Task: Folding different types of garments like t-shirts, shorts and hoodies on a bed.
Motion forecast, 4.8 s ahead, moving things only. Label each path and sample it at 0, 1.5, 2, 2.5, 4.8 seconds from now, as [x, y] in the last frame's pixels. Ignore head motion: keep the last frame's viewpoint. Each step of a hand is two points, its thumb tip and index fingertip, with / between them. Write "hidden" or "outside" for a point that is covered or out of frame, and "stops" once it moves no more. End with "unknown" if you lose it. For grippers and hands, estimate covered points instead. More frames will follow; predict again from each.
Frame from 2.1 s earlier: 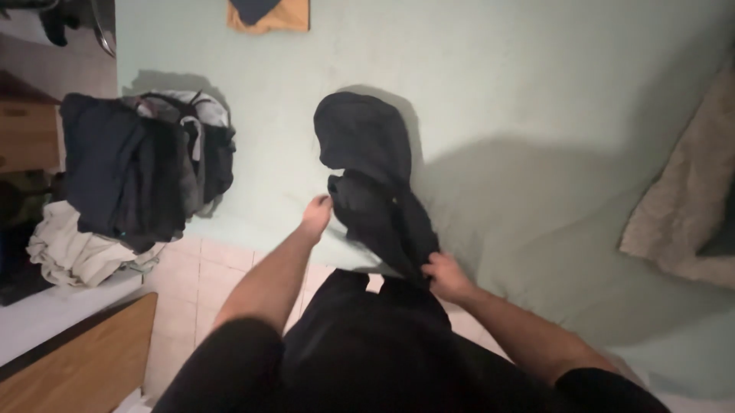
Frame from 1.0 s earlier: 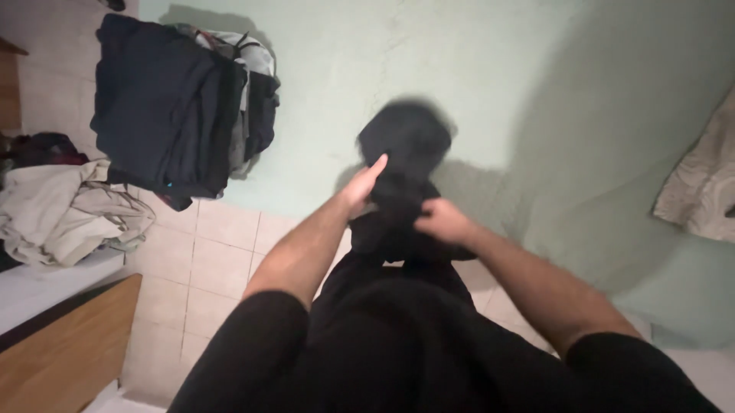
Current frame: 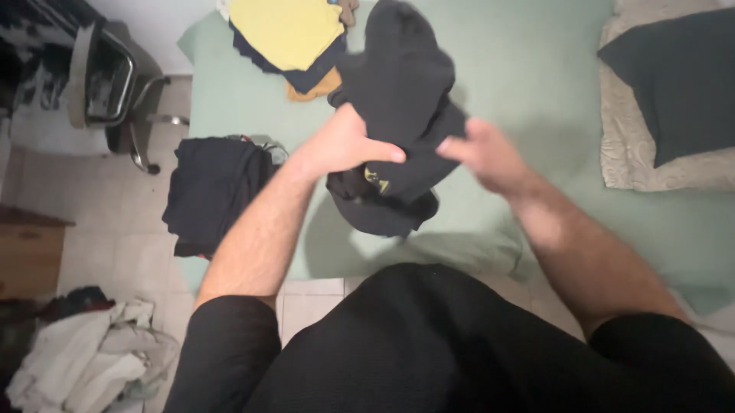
black hoodie with yellow lettering: [396, 120] [560, 219] [494, 136] [469, 101] [503, 185]
left hand: [401, 158]/[404, 103] [432, 159]/[435, 143] unknown
right hand: [443, 149]/[429, 132] [723, 219]/[724, 178] outside outside [610, 354]/[595, 349]

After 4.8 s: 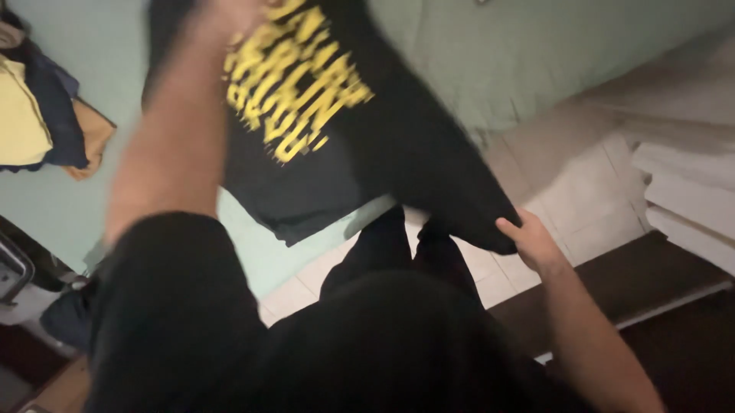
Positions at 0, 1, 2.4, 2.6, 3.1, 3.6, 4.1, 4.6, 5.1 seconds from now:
black hoodie with yellow lettering: [316, 109] [267, 140] [287, 124] [292, 125] [286, 133] [230, 130] [244, 110] [254, 108] [241, 111]
left hand: [283, 27]/[271, 15] [240, 264]/[242, 264] [283, 249]/[290, 250] [284, 255]/[287, 253] [276, 269]/[279, 269] [199, 221]/[210, 229] [266, 200]/[262, 200] [204, 223]/[198, 217] [210, 208]/[197, 199]
right hand: [497, 219]/[490, 212] [480, 235]/[482, 229] [448, 222]/[448, 207] [478, 212]/[477, 207] [543, 197]/[545, 204] [367, 6]/outside [343, 109]/[330, 121] [397, 81]/[392, 82] [305, 112]/[302, 91]

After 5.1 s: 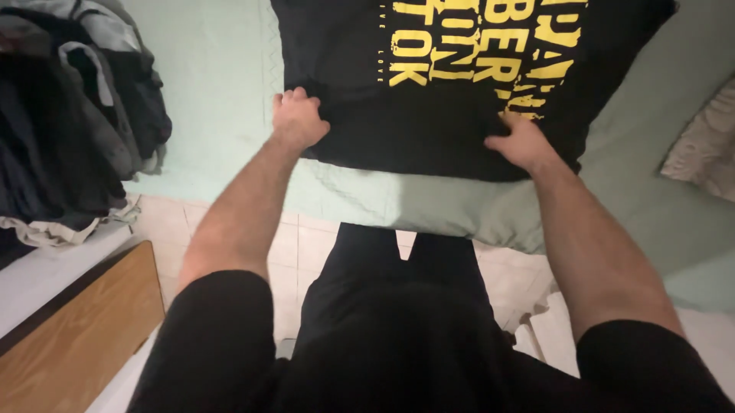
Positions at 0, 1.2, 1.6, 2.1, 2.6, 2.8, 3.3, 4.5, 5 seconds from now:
black hoodie with yellow lettering: [442, 75] [455, 62] [441, 70] [431, 90] [436, 83] [438, 62] [428, 21] [439, 10] [444, 65]
left hand: [323, 127]/[315, 103] [319, 129]/[314, 119] [308, 142]/[305, 127] [295, 144]/[275, 118] [318, 149]/[316, 137] [319, 131]/[319, 114] outside outside [281, 83]/[277, 78]
right hand: [492, 136]/[506, 112] [571, 173]/[552, 172] [543, 170]/[544, 158] [571, 186]/[581, 178] [479, 168]/[484, 155] [493, 154]/[496, 142] outside outside [565, 185]/[552, 183]

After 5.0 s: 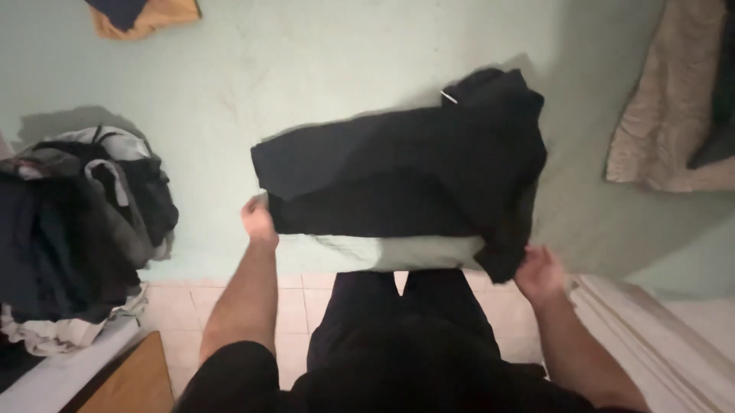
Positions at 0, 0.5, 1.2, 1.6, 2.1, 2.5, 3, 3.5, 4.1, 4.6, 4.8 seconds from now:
black hoodie with yellow lettering: [413, 172] [423, 188] [412, 204] [417, 190] [411, 184] [412, 190] [416, 182] [453, 187] [471, 184] [476, 224] [447, 245]
left hand: [269, 200]/[264, 195] [253, 183]/[252, 181] [293, 209]/[317, 205] [273, 188]/[282, 182] [270, 207]/[273, 205] [350, 197]/[335, 174] [288, 210]/[273, 199] [394, 261]/[385, 223] [428, 218]/[415, 193] [467, 313]/[474, 273] [427, 345]/[459, 328]
right hand: [547, 250]/[535, 250] [570, 292]/[559, 284] [372, 279]/[369, 245] [425, 229]/[422, 229] [446, 214]/[447, 215] [395, 200]/[404, 163] [377, 220]/[382, 191] [401, 238]/[409, 196] [453, 222]/[467, 198] [445, 213]/[427, 209] [436, 224]/[418, 214]

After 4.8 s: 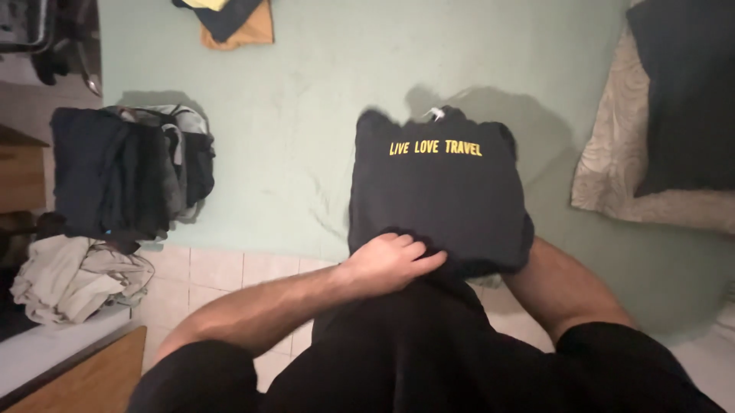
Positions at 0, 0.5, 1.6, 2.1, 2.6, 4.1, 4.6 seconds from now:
black hoodie with yellow lettering: [439, 193] [469, 187] [428, 250] [449, 223] [564, 54] [581, 23] [581, 23]
clothes pile topped by a yellow t-shirt: [227, 16] [227, 16] [227, 16] [227, 16] [227, 16] outside outside
left hand: [414, 271]/[442, 252] [341, 249]/[396, 210] [329, 287]/[367, 257] [431, 220]/[436, 214] [524, 71]/[529, 32] [214, 51]/[221, 55] outside
right hand: [432, 178]/[418, 179] [441, 178]/[428, 168] [533, 328]/[517, 296] [518, 243]/[510, 235] [673, 88]/[696, 70] [472, 283]/[468, 280] unknown

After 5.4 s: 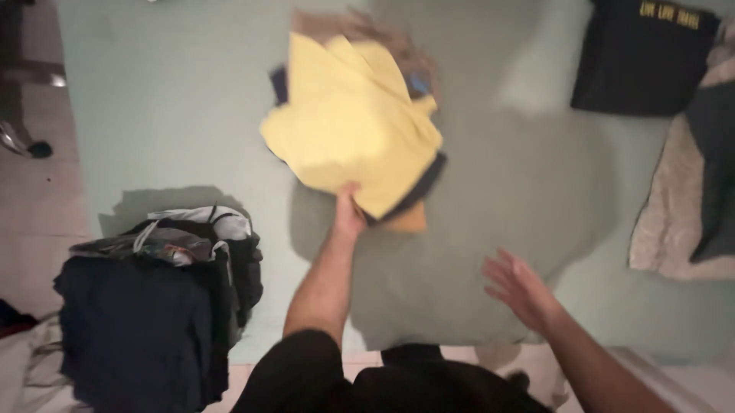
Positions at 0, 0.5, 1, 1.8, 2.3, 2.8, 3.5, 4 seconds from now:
clothes pile topped by a yellow t-shirt: [354, 120] [478, 298] [605, 224] [503, 156] [485, 144] [485, 144] [485, 144] [487, 101]
white garment: hidden outside outside outside outside [224, 29] [381, 270] [385, 216]
left hand: [357, 185]/[364, 174] [425, 312]/[442, 293] [508, 233]/[517, 215] [361, 221]/[361, 211] [226, 14]/[224, 5] [197, 27]/[197, 25] [328, 264]/[331, 259] [362, 267]/[355, 241]
right hand: [519, 268]/[500, 255] [543, 263]/[510, 248] [649, 241]/[614, 211] [421, 201]/[440, 167] [419, 197]/[434, 166] [426, 186]/[434, 160] [477, 227]/[482, 217] [492, 99]/[474, 87]

